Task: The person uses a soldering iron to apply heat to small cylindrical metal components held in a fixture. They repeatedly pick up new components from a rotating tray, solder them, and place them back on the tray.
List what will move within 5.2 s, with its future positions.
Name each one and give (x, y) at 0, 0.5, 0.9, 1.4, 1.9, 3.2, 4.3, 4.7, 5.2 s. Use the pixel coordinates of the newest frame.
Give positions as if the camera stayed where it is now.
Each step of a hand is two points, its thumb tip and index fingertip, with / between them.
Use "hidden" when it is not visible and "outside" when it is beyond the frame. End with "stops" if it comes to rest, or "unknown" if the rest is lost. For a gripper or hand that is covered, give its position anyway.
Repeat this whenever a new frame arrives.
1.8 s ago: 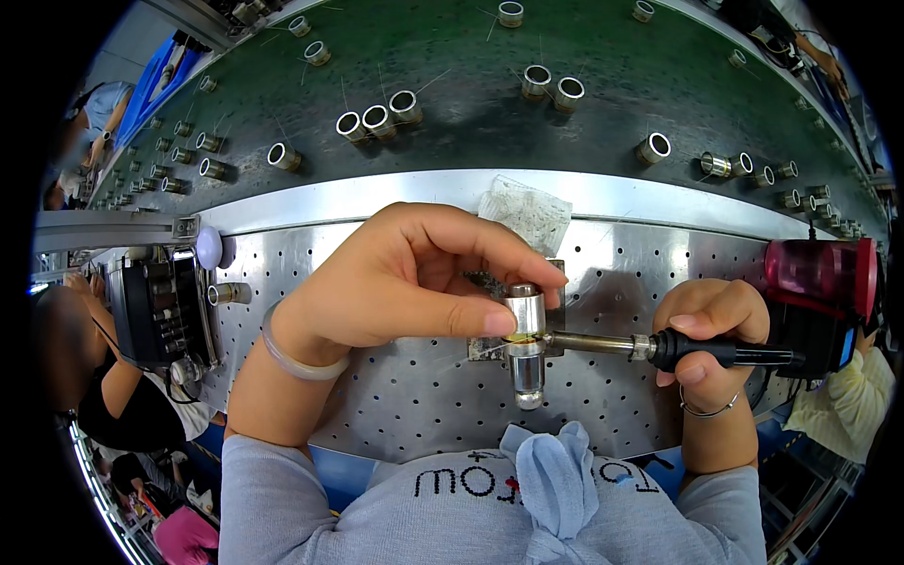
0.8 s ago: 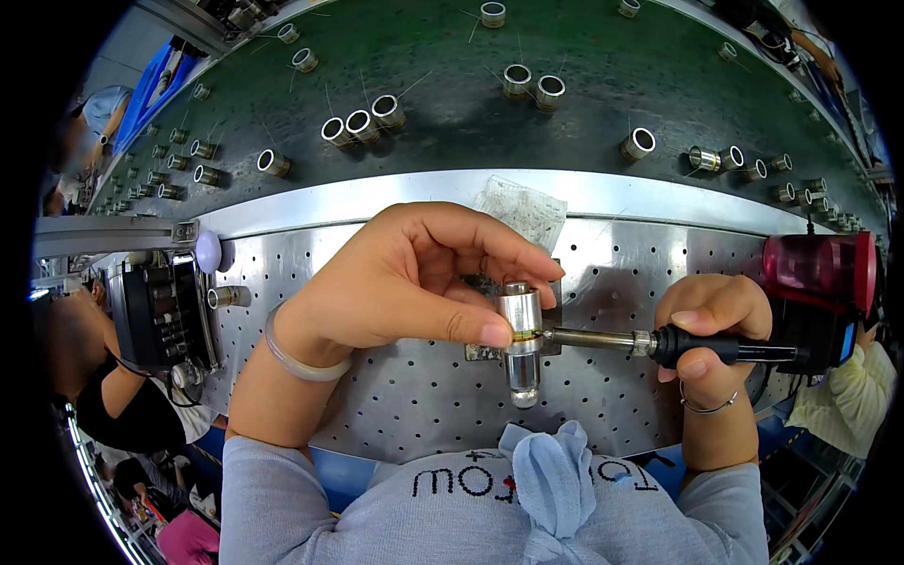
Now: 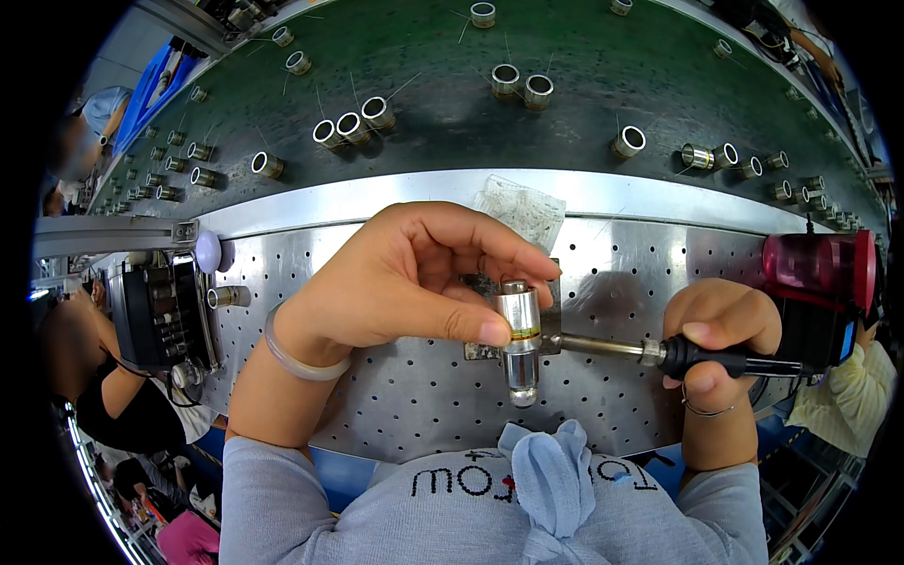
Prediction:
soldering iron with black handle: (681, 356) (680, 345) (676, 338) (671, 336) (666, 352) (694, 326) (689, 315) (692, 319) (685, 332)
metal cylinder with wire leads: (520, 314) (524, 314) (519, 313) (520, 311) (514, 313) (470, 216) (328, 156) (503, 278) (202, 149)
metal cylinder with wire leads: (352, 129) (352, 129) (352, 129) (352, 129) (352, 129) (352, 129) hidden hidden (516, 319)
left hand: (510, 343)/(544, 261) (496, 341)/(529, 275) (507, 340)/(531, 281) (506, 339)/(535, 281) (502, 340)/(531, 281) (446, 236)/(469, 169) (319, 178)/(308, 145) (485, 293)/(513, 244) (499, 337)/(534, 207)
right hand: (672, 386)/(695, 333) (672, 373)/(695, 318) (670, 364)/(692, 313) (671, 363)/(688, 314) (653, 375)/(678, 325) (715, 331)/(715, 300) (711, 317)/(706, 291) (707, 325)/(707, 293) (693, 345)/(703, 306)

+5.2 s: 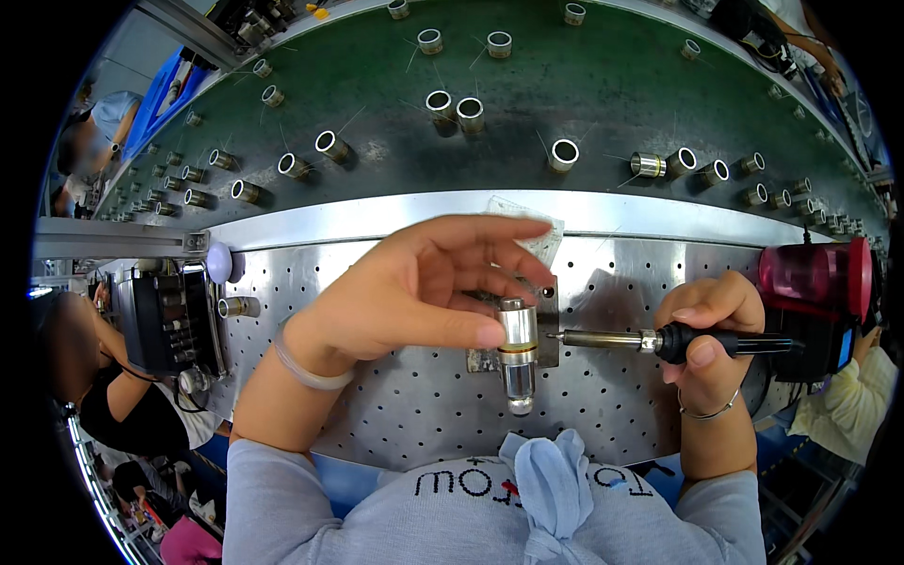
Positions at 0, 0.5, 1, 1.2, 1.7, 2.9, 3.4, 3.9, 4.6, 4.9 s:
soldering iron with black handle: (678, 342) (674, 347) (663, 353) (660, 356) hidden (675, 352) (667, 350) stops
left hand: (501, 346)/(536, 227) (512, 343)/(542, 256) (514, 355)/(521, 327) (512, 368)/(511, 337) (505, 370)/(504, 339) (504, 351)/(541, 262) (511, 350)/(531, 293) (514, 349)/(536, 295) (506, 352)/(535, 293) (506, 352)/(535, 293)
right hand: (685, 353)/(696, 317) (682, 358)/(695, 322) (661, 373)/(679, 330) (656, 378)/(675, 332) unknown

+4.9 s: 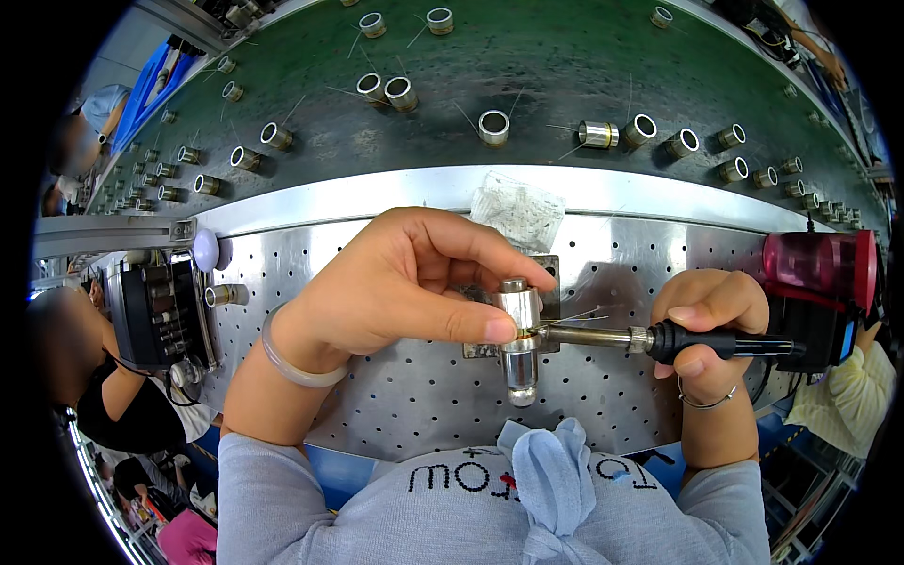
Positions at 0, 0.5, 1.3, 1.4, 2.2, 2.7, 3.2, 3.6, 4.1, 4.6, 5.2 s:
soldering iron with black handle: (671, 340) (670, 342) (672, 341) (669, 339) (684, 322) (686, 322) (691, 319) (683, 335) (681, 342) (681, 340) (670, 347)
metal cylinder with wire leads: (520, 312) (520, 313) (520, 312) (522, 312) (195, 120) (195, 149) stops
metal cylinder with wire leads: (246, 160) (246, 160) (246, 160) (246, 160) (246, 160) (174, 177) (504, 272) (516, 315) stops
left hand: (505, 341)/(535, 276) (503, 339)/(537, 275) (505, 340)/(535, 279) (507, 340)/(532, 278) (210, 125)/(202, 111) (219, 165)/(215, 149) (481, 272)/(519, 224) (491, 325)/(539, 217) (481, 320)/(522, 174) (519, 326)/(551, 255) (513, 350)/(521, 317)
right hand: (662, 370)/(685, 319) (661, 367)/(684, 321) (663, 375)/(688, 317) (661, 375)/(690, 317) (707, 335)/(702, 293) (710, 329)/(706, 293) (698, 330)/(705, 293) (684, 360)/(700, 310) (681, 368)/(698, 316) (680, 362)/(701, 315) (665, 375)/(688, 323)

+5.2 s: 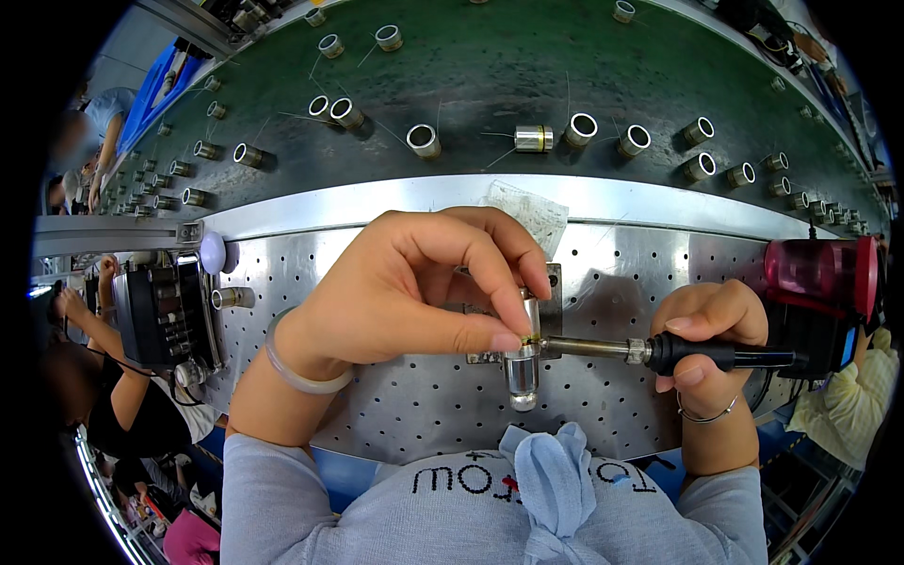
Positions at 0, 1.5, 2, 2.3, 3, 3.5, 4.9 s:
soldering iron with black handle: (668, 353) (675, 346) (674, 342) (667, 339) (660, 349) (661, 349) (694, 326)
metal cylinder with wire leads: (523, 319) (518, 320) (514, 320) (518, 319) (516, 320) (514, 319) (455, 226)
left hand: (515, 354)/(523, 323) (506, 351)/(538, 279) (492, 346)/(530, 275) (507, 339)/(530, 286) (506, 345)/(535, 288) (501, 346)/(531, 288) (461, 244)/(489, 183)
right hand: (663, 381)/(687, 330) (672, 361)/(697, 321) (675, 367)/(695, 317) (660, 371)/(686, 320) (650, 374)/(675, 326) (654, 375)/(676, 328) (716, 332)/(715, 303)

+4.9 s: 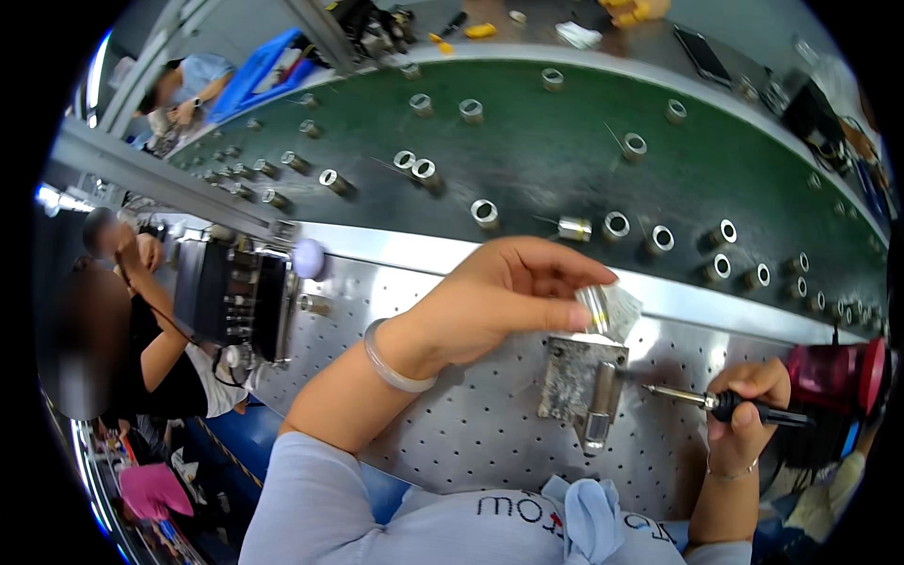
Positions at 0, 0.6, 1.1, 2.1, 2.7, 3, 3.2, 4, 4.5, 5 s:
soldering iron with black handle: (726, 405) (718, 397) (718, 398) (710, 421) (706, 420) (704, 418) (704, 419) (705, 423) (718, 416) (716, 418)
metal cylinder with wire leads: (596, 309) (326, 149) (312, 158) stops
metal cylinder with wire leads: (405, 164) (405, 164) (375, 155) (605, 384) stops
left hand: (579, 319)/(602, 275) (352, 150)/(352, 129) (392, 174)/(392, 144) (605, 394)/(636, 333) (593, 415)/(604, 391) (593, 414)/(604, 391) (591, 413)/(605, 391) (601, 400)/(633, 358) (602, 404)/(637, 349) (591, 406)/(618, 358)
right hand: (742, 409)/(744, 389) (734, 396)/(735, 381) (735, 399)/(734, 382) (710, 430)/(725, 404) (700, 440)/(720, 404) (695, 442)/(718, 402) (696, 439)/(717, 402) (695, 440)/(718, 408) (720, 429)/(736, 399) (713, 435)/(733, 400)

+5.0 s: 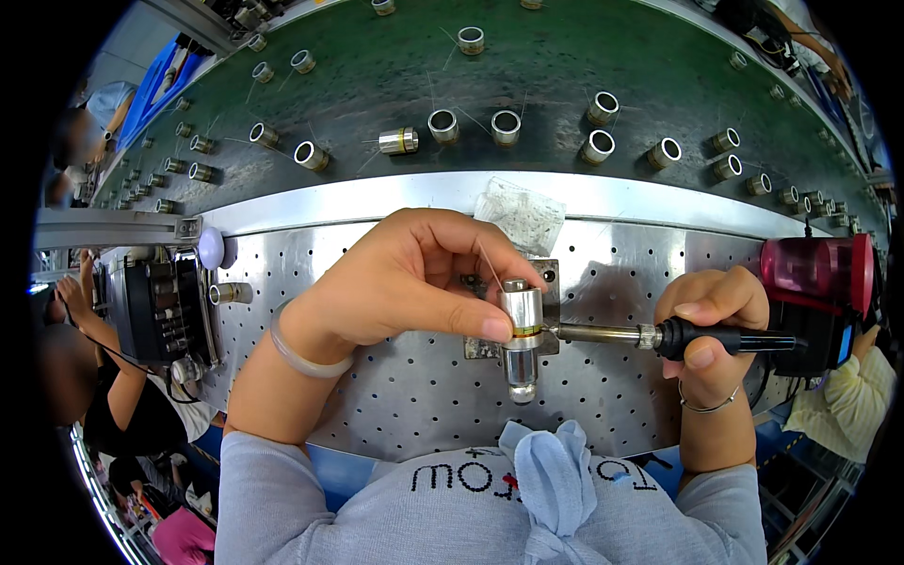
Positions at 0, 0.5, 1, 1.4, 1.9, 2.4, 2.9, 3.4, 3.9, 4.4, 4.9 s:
soldering iron with black handle: (678, 338) (670, 336) (664, 345) (671, 342) (662, 348) (664, 347) (681, 326) (685, 316) (679, 308) (685, 311) (680, 332)
metal cylinder with wire leads: (523, 312) (521, 312) (519, 313) (518, 312) (514, 313) (512, 314) (510, 311) (196, 112) (202, 149) stops
metal cylinder with wire leads: (263, 134) (263, 134) (263, 134) (263, 134) (263, 134) (263, 134) (263, 134) (263, 134) (198, 152) (450, 240) (504, 314)
left hand: (499, 344)/(531, 277) (507, 344)/(534, 284) (504, 343)/(535, 284) (503, 345)/(535, 283) (504, 342)/(533, 283) (500, 339)/(531, 281) (497, 336)/(540, 263) (216, 120)/(206, 105) (235, 146)/(229, 125) (422, 236)/(442, 146) (494, 320)/(518, 189)
right hand: (677, 361)/(697, 312) (670, 363)/(687, 315) (656, 372)/(679, 322) (661, 372)/(684, 321) (649, 374)/(679, 328) (655, 372)/(680, 323) (697, 331)/(703, 301) (706, 307)/(704, 295) (699, 295)/(699, 285) (705, 302)/(701, 287) (697, 325)/(699, 304)

